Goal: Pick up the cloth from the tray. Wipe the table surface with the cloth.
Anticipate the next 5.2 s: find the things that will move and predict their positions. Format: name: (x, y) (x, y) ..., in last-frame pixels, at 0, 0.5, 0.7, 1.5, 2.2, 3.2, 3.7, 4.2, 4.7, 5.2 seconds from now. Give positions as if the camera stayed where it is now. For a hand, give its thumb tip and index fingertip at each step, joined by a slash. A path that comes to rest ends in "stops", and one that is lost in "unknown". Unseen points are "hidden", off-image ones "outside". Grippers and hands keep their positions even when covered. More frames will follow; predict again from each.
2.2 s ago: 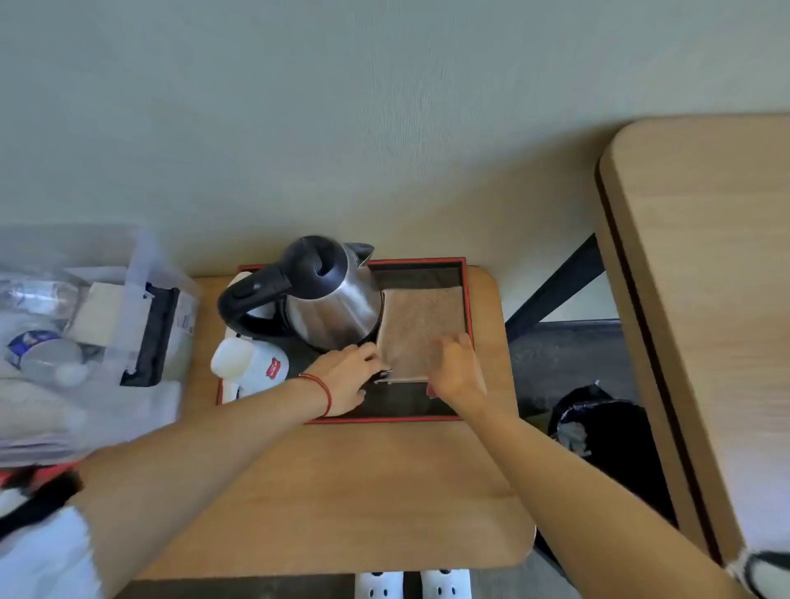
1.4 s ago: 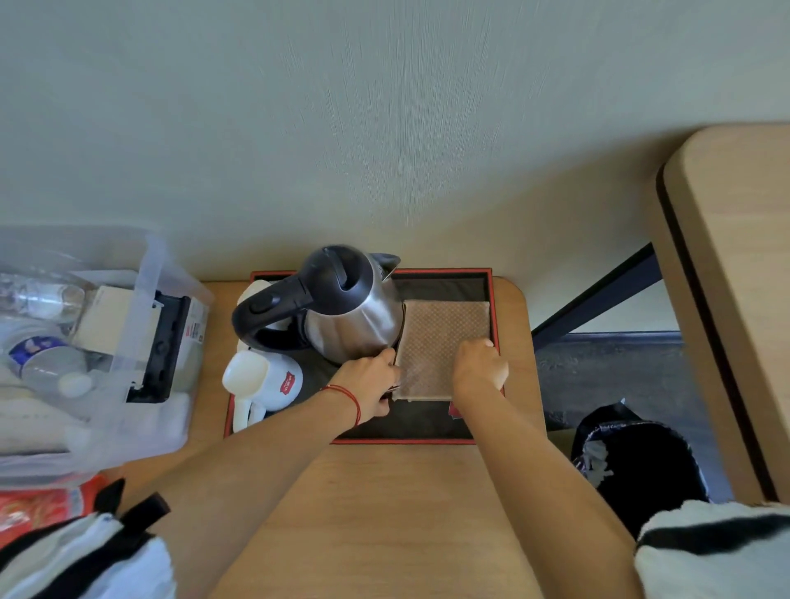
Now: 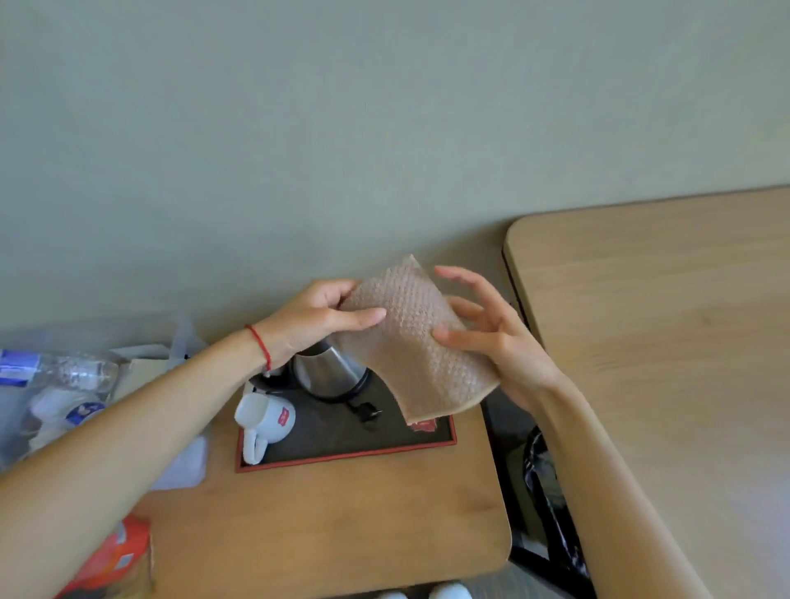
beige folded cloth: (413, 340) outside outside outside outside outside outside outside outside outside
left hand: (383, 317)/(394, 303) outside outside outside outside outside outside outside outside outside
right hand: (431, 338)/(429, 279) outside outside outside outside outside outside outside outside outside

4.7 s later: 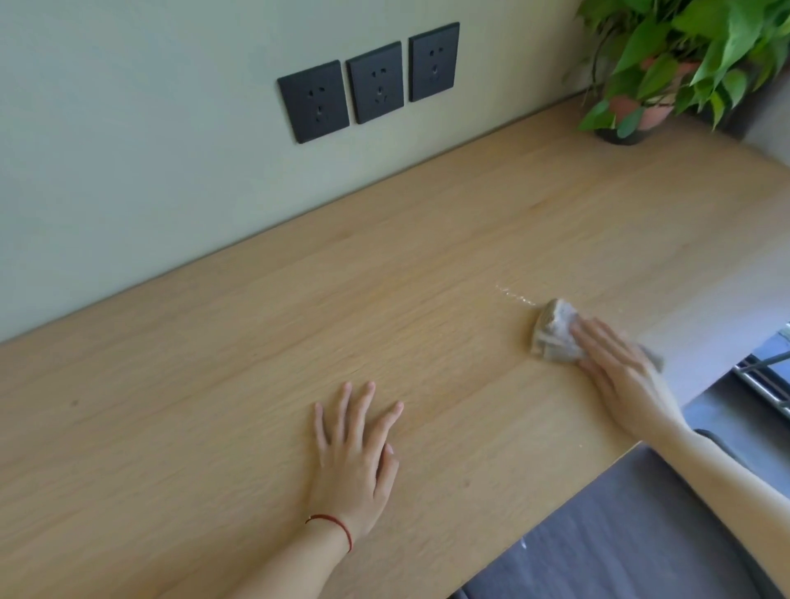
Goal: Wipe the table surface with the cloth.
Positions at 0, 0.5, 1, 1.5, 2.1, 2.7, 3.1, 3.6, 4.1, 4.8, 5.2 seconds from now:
beige folded cloth: (586, 338) (468, 388) (441, 322) (490, 301) (551, 339) (478, 472) (505, 351) (494, 324) (525, 395) (500, 380) (425, 487)
left hand: (387, 446)/(398, 407) (380, 444)/(384, 402) (374, 436)/(363, 391) (362, 471)/(376, 426) (346, 470)/(346, 444) (333, 484)/(343, 436) (329, 483)/(340, 436) (329, 480)/(339, 435) (327, 483)/(338, 435) (314, 480)/(315, 445) (315, 482)/(314, 443)
right hand: (580, 352)/(574, 328) (453, 411)/(432, 381) (419, 338)/(405, 310) (471, 312)/(467, 283) (553, 354)/(539, 319) (485, 501)/(458, 454) (487, 365)/(478, 329) (466, 330)/(473, 300) (522, 416)/(516, 377) (501, 397)/(486, 362) (407, 519)/(388, 478)

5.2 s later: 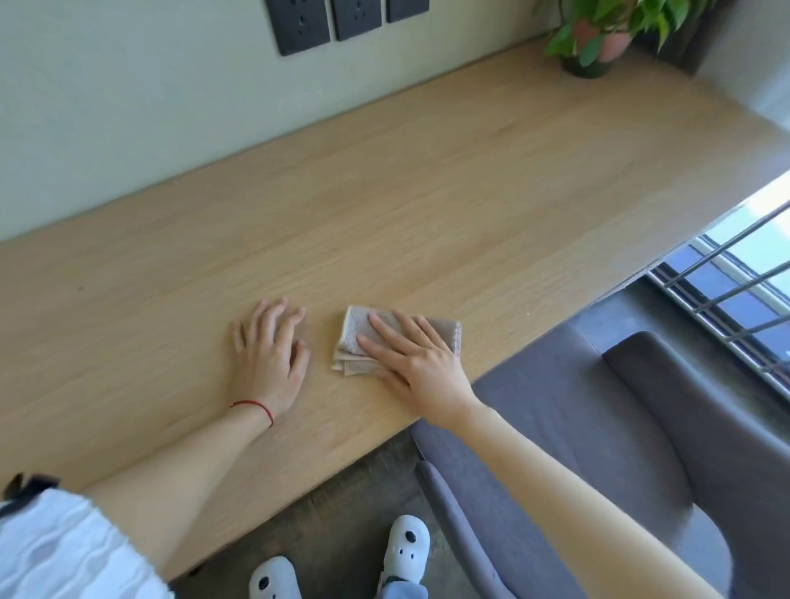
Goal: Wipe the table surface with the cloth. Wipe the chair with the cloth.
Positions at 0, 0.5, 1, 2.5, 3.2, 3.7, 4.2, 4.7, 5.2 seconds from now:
beige folded cloth: (395, 342) (444, 350) (564, 470) (532, 420) (513, 451) (507, 437) (507, 447) (496, 430) (547, 462)
left hand: (301, 342)/(300, 317) (312, 382)/(324, 365) (443, 517)/(437, 496) (458, 502)/(458, 490) (459, 503)/(460, 492) (459, 503)/(460, 492) (458, 503)/(460, 492) (459, 502)/(460, 491) (466, 504)/(452, 489)
right hand: (380, 365)/(364, 337) (467, 362)/(447, 340) (561, 450)/(568, 443) (537, 424)/(514, 408) (517, 457)/(490, 439) (515, 453)/(485, 435) (518, 460)/(489, 440) (507, 440)/(480, 418) (556, 465)/(531, 443)

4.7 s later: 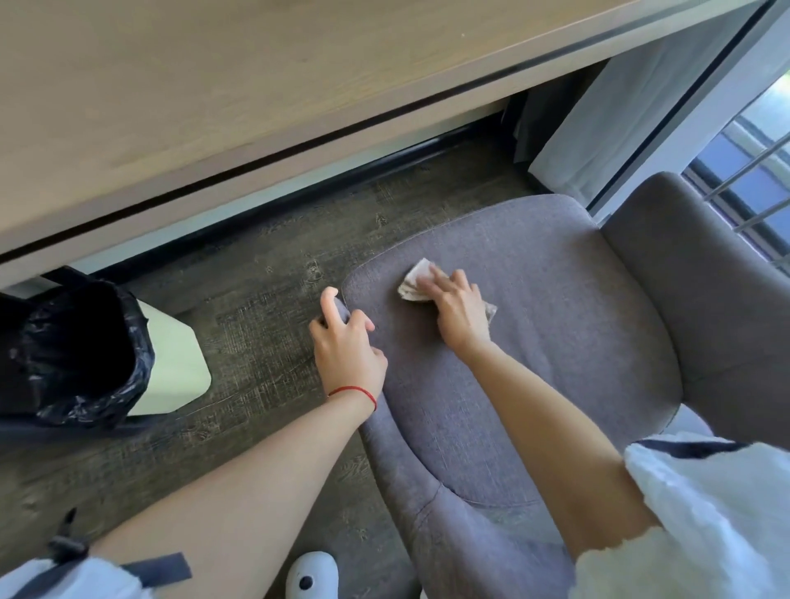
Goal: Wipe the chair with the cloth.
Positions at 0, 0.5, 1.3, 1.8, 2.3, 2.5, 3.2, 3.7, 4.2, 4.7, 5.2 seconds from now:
beige folded cloth: (439, 289) (487, 307) hidden outside outside outside outside outside outside outside outside
left hand: (366, 348)/(369, 335) (371, 347)/(357, 328) outside outside outside outside outside outside outside outside outside
right hand: (451, 301)/(422, 274) (496, 309)/(470, 286) unknown

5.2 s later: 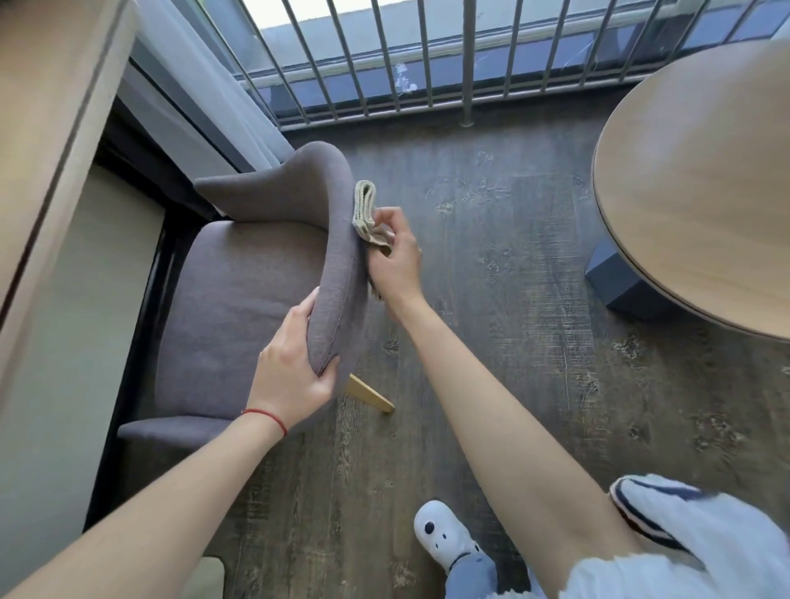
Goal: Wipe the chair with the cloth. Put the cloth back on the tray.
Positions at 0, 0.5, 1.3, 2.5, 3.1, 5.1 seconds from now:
beige folded cloth: (368, 222) (361, 335) hidden hidden hidden outside
right hand: (372, 242)/(371, 228) (381, 353)/(373, 345) unknown

